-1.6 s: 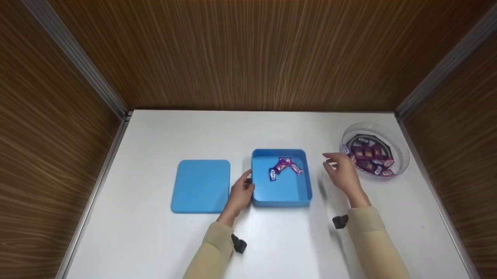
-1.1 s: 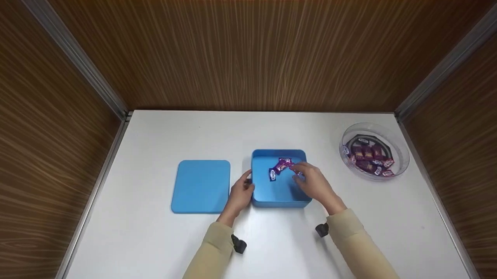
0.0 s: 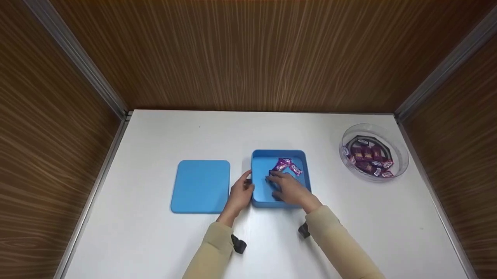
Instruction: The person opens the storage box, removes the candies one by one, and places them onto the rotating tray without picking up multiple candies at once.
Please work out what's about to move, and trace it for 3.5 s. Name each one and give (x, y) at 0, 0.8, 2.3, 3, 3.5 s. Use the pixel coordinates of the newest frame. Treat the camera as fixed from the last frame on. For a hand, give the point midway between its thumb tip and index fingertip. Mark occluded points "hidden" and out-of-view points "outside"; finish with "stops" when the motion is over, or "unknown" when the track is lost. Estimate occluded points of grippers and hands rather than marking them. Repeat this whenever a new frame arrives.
purple wrapped candy: (272, 174) hidden (282, 184) (307, 170) (343, 159)
right hand: (273, 183) (278, 189) (287, 182) (312, 168) (347, 156)

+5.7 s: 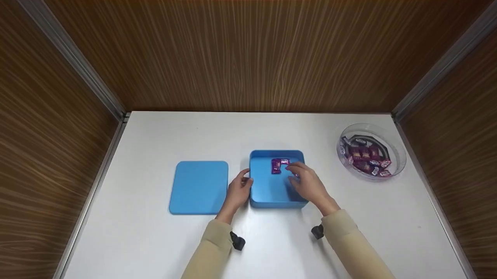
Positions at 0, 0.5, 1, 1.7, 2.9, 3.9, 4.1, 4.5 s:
purple wrapped candy: (276, 166) (276, 165) (276, 165) (276, 172) (277, 178) (291, 172) (298, 169) (326, 161)
right hand: (292, 171) (278, 173) (275, 175) (280, 179) (282, 176) (299, 167) (308, 165) (335, 159)

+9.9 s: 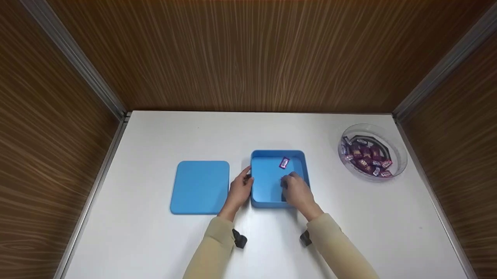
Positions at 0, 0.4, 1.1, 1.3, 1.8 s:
purple wrapped candy: (281, 180) (281, 181) (282, 176) (293, 171) (336, 161)
right hand: (287, 182) (287, 182) (290, 176) (301, 171) (344, 160)

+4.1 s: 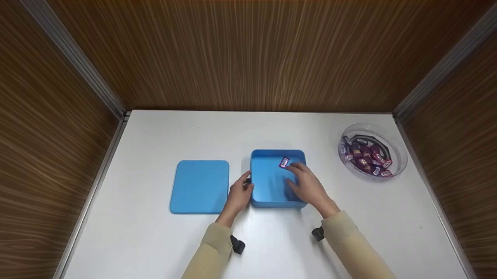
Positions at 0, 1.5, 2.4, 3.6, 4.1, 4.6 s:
purple wrapped candy: (284, 162) (283, 169) (280, 181) (278, 179) (284, 176) (316, 166)
right hand: (289, 172) (280, 177) (284, 180) (284, 178) (290, 176) (322, 165)

